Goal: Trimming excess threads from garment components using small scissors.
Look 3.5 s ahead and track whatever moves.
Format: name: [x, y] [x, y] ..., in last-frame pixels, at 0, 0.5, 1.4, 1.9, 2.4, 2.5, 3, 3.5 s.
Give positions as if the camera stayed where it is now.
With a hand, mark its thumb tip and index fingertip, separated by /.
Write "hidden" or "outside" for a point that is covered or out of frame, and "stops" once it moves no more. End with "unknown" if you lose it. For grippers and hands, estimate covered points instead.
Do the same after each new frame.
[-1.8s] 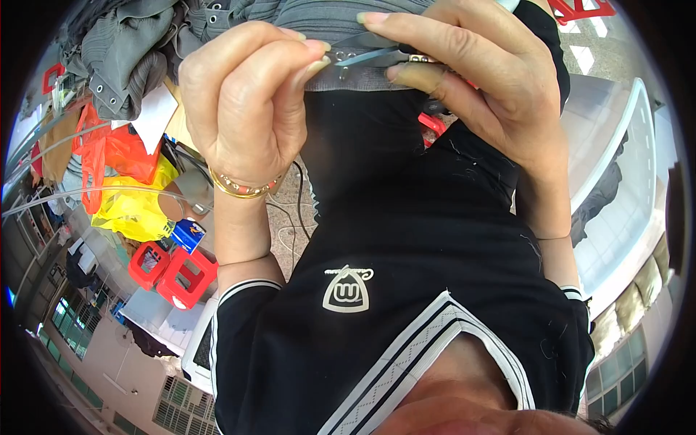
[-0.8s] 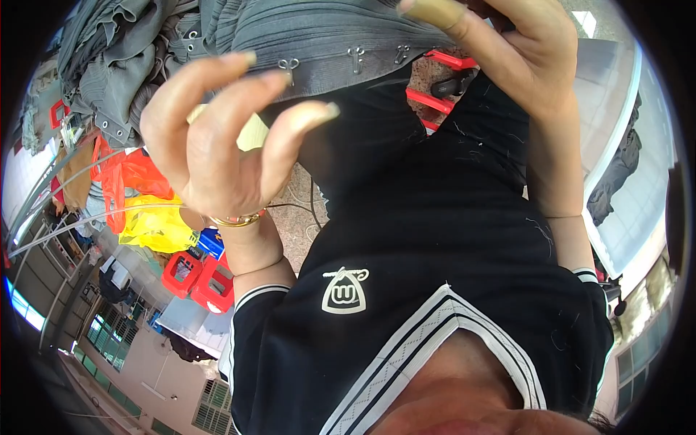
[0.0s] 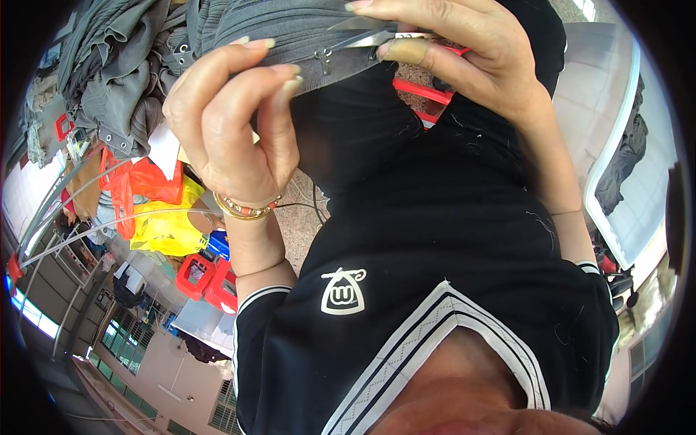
small metal thread snips: [376, 35] [365, 45] [361, 21] outside [385, 6] [382, 11] [363, 23] hidden
grey ribbed garment with metal hooks: [299, 28] [291, 36] [289, 36] [283, 10] outside outside outside [321, 4]
left hand: [295, 71]/[281, 64] [271, 78]/[232, 45] [255, 67]/[234, 59] [209, 83]/[182, 69] [285, 54]/[277, 15] [277, 50]/[274, 16] [277, 28]/[274, 19] [275, 56]/[235, 33]
right hand: [394, 59]/outside [374, 65]/[338, 8] [370, 41]/outside [373, 26]/outside [385, 34]/outside [386, 39]/outside [376, 43]/outside outside

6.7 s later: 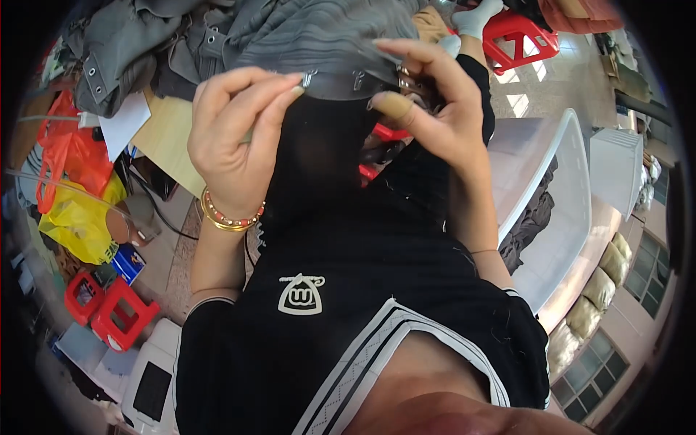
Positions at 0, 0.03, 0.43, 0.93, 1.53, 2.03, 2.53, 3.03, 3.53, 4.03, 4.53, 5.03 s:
small metal thread snips: [394, 69] [392, 68] [370, 74] [360, 77] [356, 85] [401, 75] [394, 90] [412, 68] [430, 77] [448, 57] [442, 68] [409, 76]
grey ribbed garment with metal hooks: [321, 41] [320, 43] [307, 55] [305, 57] [309, 57] [340, 51] [351, 50] [346, 50] [332, 68] [328, 55] [328, 53] [353, 42]
left hand: [289, 92]/[291, 74] [290, 91]/[291, 75] [283, 96]/[277, 80] [293, 97]/[286, 80] [295, 92]/[288, 85] [316, 86]/[327, 69] [335, 83]/[337, 74] [331, 99]/[325, 64] [251, 94]/[244, 83] [221, 102]/[216, 88] [273, 78]/[266, 57] [316, 66]/[326, 53]
right hand: [374, 102]/[382, 51] [375, 100]/[382, 48] [368, 100]/[360, 56] [368, 102]/[351, 55] [358, 103]/[347, 65] [394, 98]/[398, 52] [395, 110]/[395, 62] [404, 76]/[404, 48] [413, 95]/[420, 77] [406, 56]/[403, 43] [430, 78]/[427, 52] [392, 101]/[391, 49]

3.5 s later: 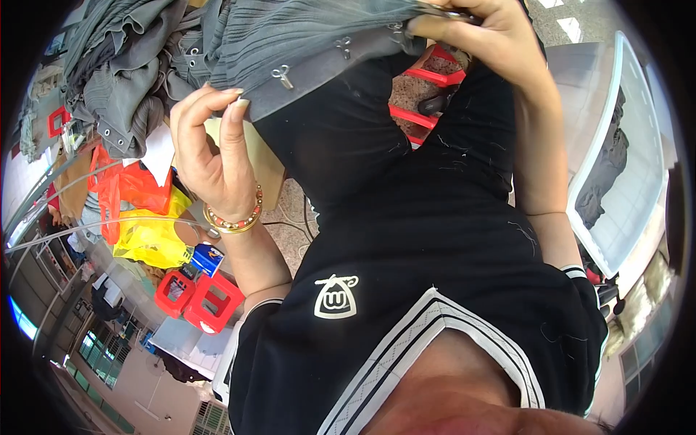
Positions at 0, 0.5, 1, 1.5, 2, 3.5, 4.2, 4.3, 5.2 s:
small metal thread snips: [435, 11] outside outside [394, 20] [364, 26] [375, 1] [344, 48] [346, 48] [332, 36]
grey ribbed garment with metal hooks: [310, 41] [300, 30] [307, 26] [305, 10] [297, 9] [290, 31] [274, 41] [276, 41] [264, 37]
left hand: [241, 100]/[228, 94] [222, 113]/[211, 104] [233, 90]/[214, 77] [279, 53]/[278, 37] [283, 38]/[277, 34] [177, 68]/[185, 61] [270, 79]/[265, 61] [270, 77]/[267, 61] [259, 66]/[244, 60]
right hand: [424, 38]/[424, 15] outside [436, 12]/outside [388, 56]/outside [372, 56]/outside [370, 35]/outside [359, 75]/[319, 16] [359, 75]/[321, 18] [347, 60]/[301, 9]

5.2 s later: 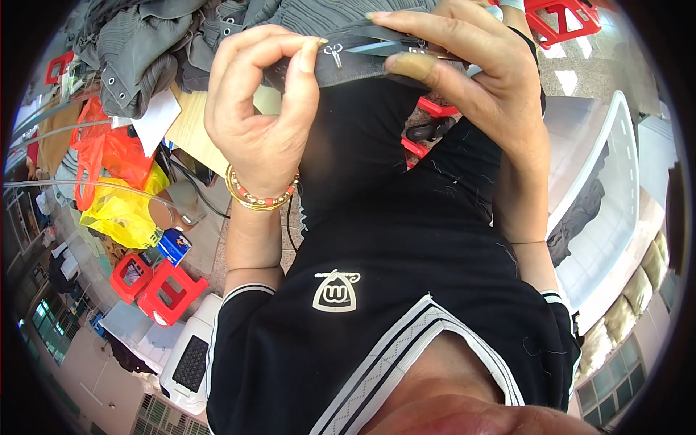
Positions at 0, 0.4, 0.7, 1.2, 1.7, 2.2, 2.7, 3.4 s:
small metal thread snips: [397, 45] [387, 41] [383, 38] [387, 42] [379, 53] [376, 48] [371, 44] hidden
grey ribbed garment with metal hooks: [332, 24] [340, 11] [342, 9] [345, 17] [328, 31] [312, 48] [301, 48] [325, 30]
left hand: [311, 50]/[302, 39] [311, 41]/[307, 30] [307, 42]/[301, 30] [278, 45]/[273, 36] [274, 68]/[268, 53] [175, 143]/[168, 131] [130, 219]/[124, 215] [171, 211]/[150, 205]
right hand: [400, 70]/[379, 11] [392, 63]/[375, 12] [389, 59]/[372, 14] [389, 65]/[377, 19] [382, 76]/[359, 25] [376, 70]/[357, 23] [373, 64]/[345, 23] [433, 30]/outside

